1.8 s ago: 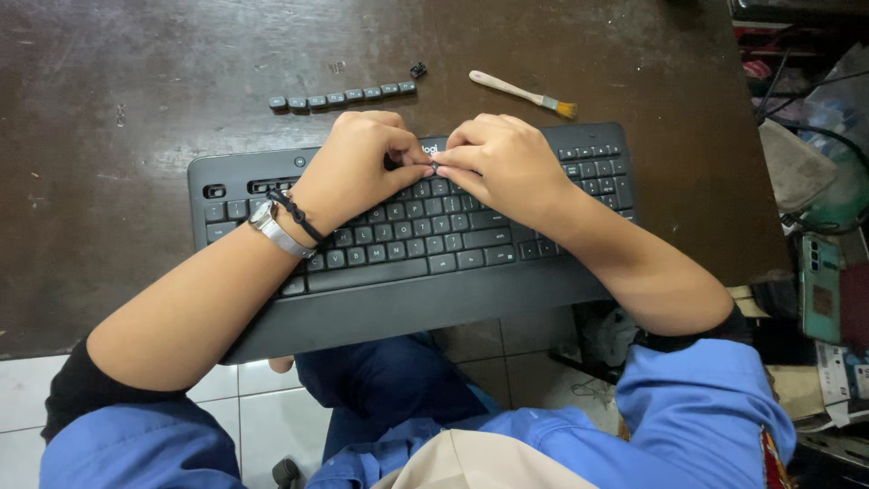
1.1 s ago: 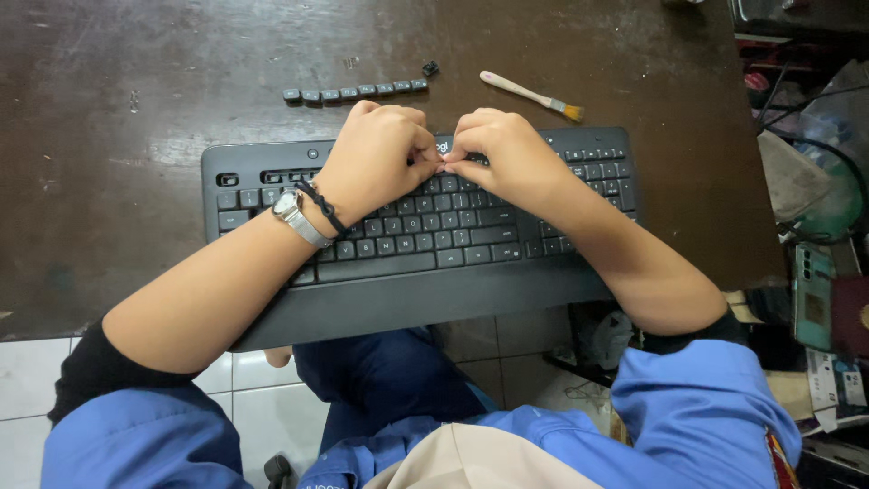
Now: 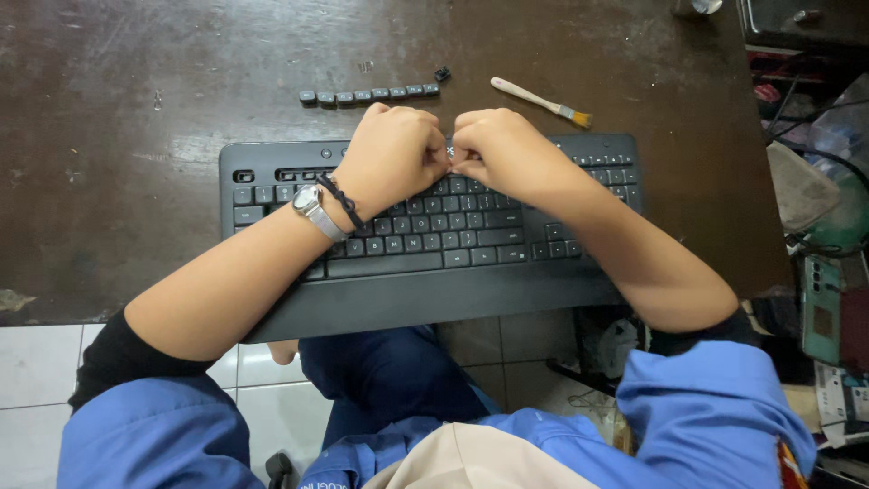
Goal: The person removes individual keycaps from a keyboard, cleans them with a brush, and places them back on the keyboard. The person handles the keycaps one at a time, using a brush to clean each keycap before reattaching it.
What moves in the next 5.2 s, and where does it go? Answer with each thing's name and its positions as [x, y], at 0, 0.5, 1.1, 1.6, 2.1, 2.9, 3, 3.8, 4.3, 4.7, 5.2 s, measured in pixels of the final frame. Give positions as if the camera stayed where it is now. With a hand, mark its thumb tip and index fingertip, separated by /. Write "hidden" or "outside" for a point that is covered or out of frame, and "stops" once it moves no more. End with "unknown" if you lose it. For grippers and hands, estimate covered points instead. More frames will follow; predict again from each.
small wooden-handled brush: [542, 102] [542, 102] [542, 102] [542, 102] [542, 102] [542, 102] [527, 96] [558, 57] [583, 94] [584, 119] [559, 115]
black keycap: [443, 73] [443, 73] [443, 73] [444, 74] [450, 109] [454, 124] [457, 124] [448, 96] [454, 104] stops
left hand: [437, 163]/[426, 171] [441, 175]/[437, 167] [429, 153]/[430, 154] [423, 147]/[437, 151] [462, 120]/[452, 106] [460, 140]/[460, 117] [461, 140]/[461, 113] [449, 111]/[453, 82] [451, 124]/[456, 90] stops
right hand: [457, 166]/[471, 169] [460, 168]/[467, 166] [460, 133]/[459, 127] [460, 75]/[435, 62] [457, 116]/[439, 112] [499, 97]/[500, 73] [510, 114]/[504, 81] [547, 54]/[541, 51] [554, 98]/[582, 85] [540, 128]/[566, 118] [534, 119]/[557, 107]

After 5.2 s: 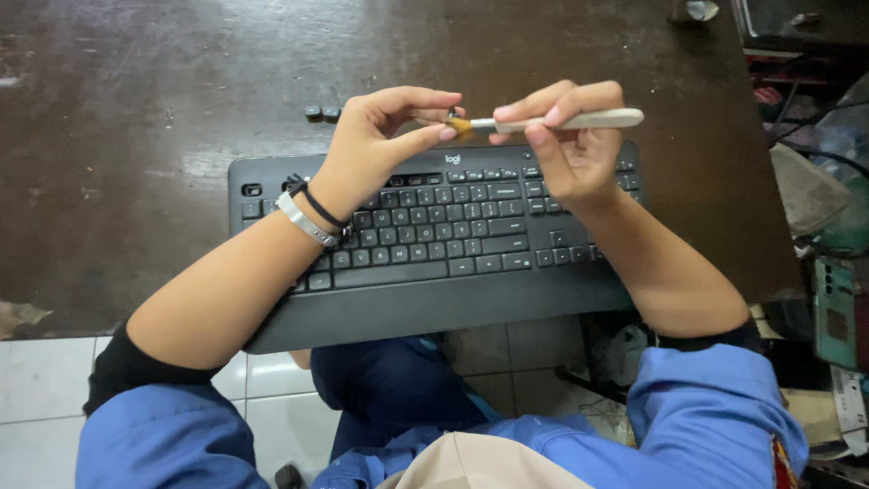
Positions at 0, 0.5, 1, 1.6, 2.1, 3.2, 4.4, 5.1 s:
small wooden-handled brush: [546, 122] [534, 135] [536, 117] [546, 101] [556, 104] [555, 145] [520, 166] [528, 167]
black keycap: [454, 115] [456, 126] [454, 125] [454, 121] [453, 126] [445, 125] [445, 137] [451, 140]
left hand: [453, 136]/[459, 101] [457, 141]/[457, 78] [456, 141]/[459, 83] [457, 139]/[458, 82] [455, 142]/[463, 80] [451, 136]/[467, 105] [449, 153]/[448, 127] [449, 154]/[460, 123]
right hand: [532, 126]/[555, 114] [523, 136]/[536, 127] [533, 112]/[545, 99] [513, 102]/[531, 89] [507, 107]/[516, 102] [512, 144]/[517, 140] [479, 162]/[485, 171] [491, 156]/[497, 158]

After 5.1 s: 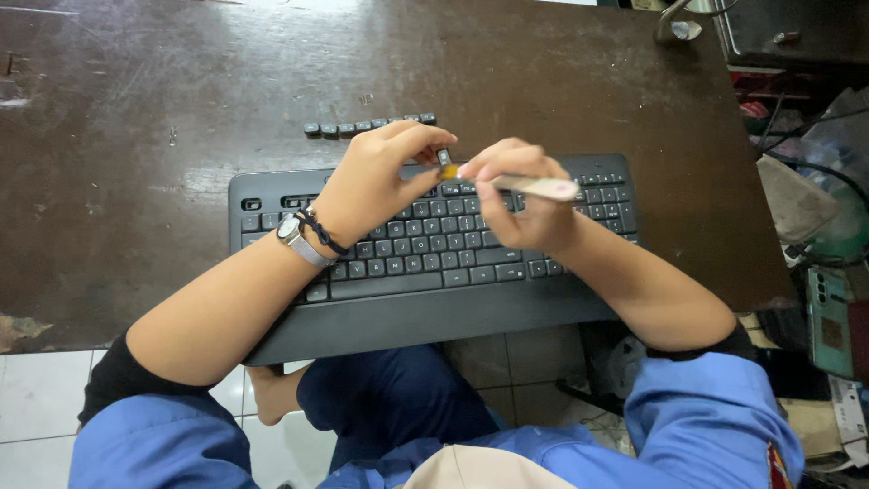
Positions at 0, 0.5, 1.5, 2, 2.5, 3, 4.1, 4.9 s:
small wooden-handled brush: [509, 181] [491, 166] [520, 74] [528, 50] [512, 106] [518, 145] [557, 162] [563, 179]
black keycap: [444, 156] [446, 149] hidden hidden [460, 131] [457, 154] [464, 167] [463, 174]
left hand: [442, 170]/[453, 140] [445, 164]/[465, 117] [446, 169]/[451, 144] [452, 179]/[453, 152] [455, 165]/[445, 120] [460, 167]/[462, 150] [462, 174]/[469, 162] [460, 189]/[466, 165]
right hand: [482, 172]/[487, 173] [463, 168]/[459, 158] unknown

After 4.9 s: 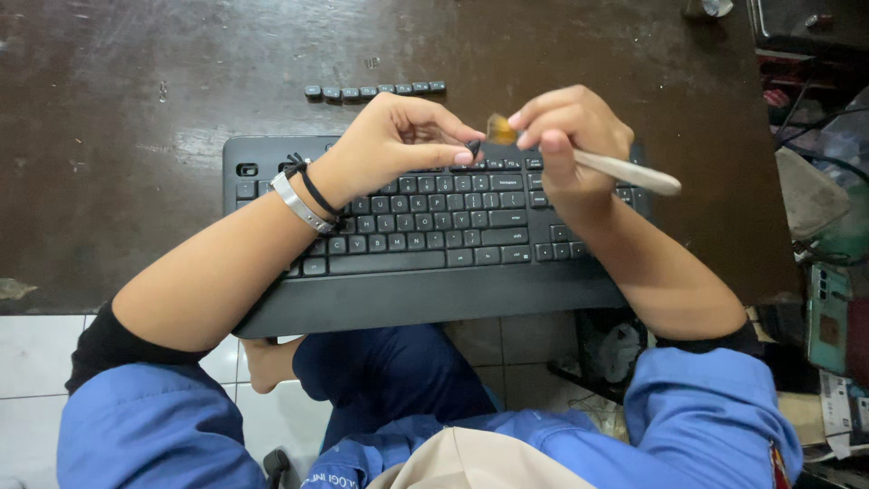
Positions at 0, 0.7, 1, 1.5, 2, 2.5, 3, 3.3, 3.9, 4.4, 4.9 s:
small wooden-handled brush: [584, 158] [569, 175] [553, 191] [567, 163] [541, 170] [534, 164] [500, 141] [505, 132] [502, 125] [519, 120] [497, 143]
black keycap: [474, 148] [473, 155] [466, 132] [459, 116] [455, 141] [456, 132] [469, 129] [461, 127] [459, 129] [462, 124] [460, 133]
left hand: [470, 164]/[478, 138] [478, 171]/[482, 145] [464, 145]/[470, 127] [463, 133]/[467, 112] [460, 145]/[465, 136] [462, 137]/[466, 127] [465, 137]/[475, 99] [458, 117]/[461, 104] [458, 144]/[451, 132] [464, 139]/[456, 130] [462, 144]/[444, 141]
right hand: [545, 149]/[518, 156] [522, 154]/[505, 172] [512, 170]/[494, 186] [534, 152]/[519, 151] [480, 159]/[502, 146] [485, 144]/[491, 146] [470, 135]/[469, 117] [464, 133]/[466, 119] [463, 134]/[461, 115] [466, 132]/[473, 116] [463, 138]/[448, 122]

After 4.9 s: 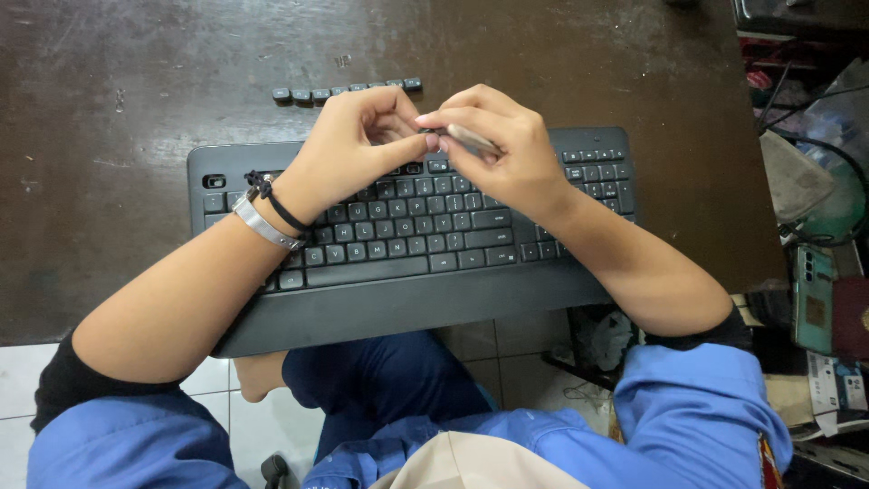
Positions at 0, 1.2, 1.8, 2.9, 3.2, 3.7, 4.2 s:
small wooden-handled brush: [474, 141] [439, 162] [440, 159] [434, 186] [431, 191] [426, 201] [429, 188]
black keycap: [434, 132] [408, 166] [407, 166] hidden hidden hidden hidden
left hand: [437, 143]/[418, 141] [399, 154]/[397, 156] [396, 156]/[393, 158] [412, 171]/[415, 142] [413, 173]/[419, 140] [407, 170]/[419, 136] [404, 169]/[420, 137]
right hand: [438, 137]/[421, 121] [424, 168]/[412, 161] [418, 168]/[407, 158] [415, 169]/[436, 180] [413, 171]/[433, 185] stops

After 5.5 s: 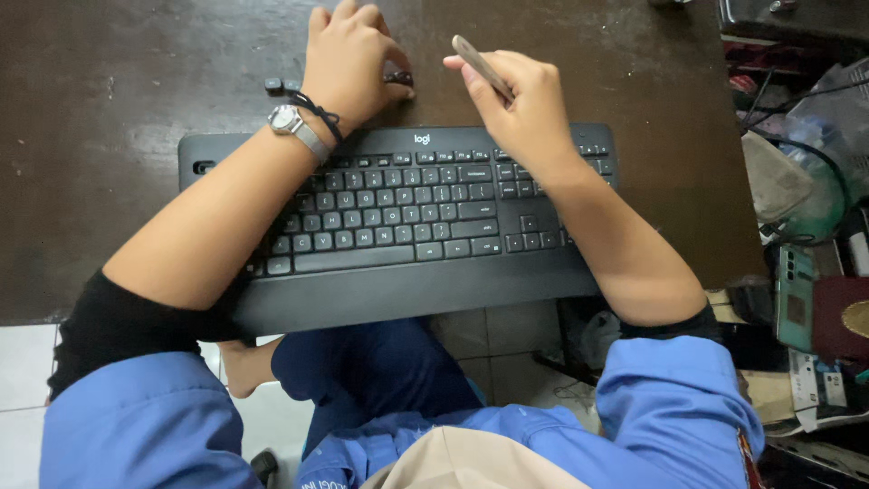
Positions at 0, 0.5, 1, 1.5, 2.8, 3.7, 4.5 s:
small wooden-handled brush: [489, 75] [556, 51] [490, 122] [508, 148] [462, 172] [477, 161] [475, 167]
black keycap: [405, 79] [421, 115] [398, 127] [414, 132] [391, 120] [399, 123] [404, 124]
left hand: [411, 92]/[408, 67] [427, 126]/[428, 114] [416, 134]/[421, 124] [426, 141]/[428, 117] [399, 124]/[417, 103] [409, 127]/[402, 127] [415, 140]/[399, 128]
right hand: [467, 66]/[448, 62] [549, 24]/[503, 61] [432, 124]/[453, 117] [450, 126]/[468, 141] [424, 160]/[425, 154] [425, 149]/[436, 150] [425, 146]/[438, 150]

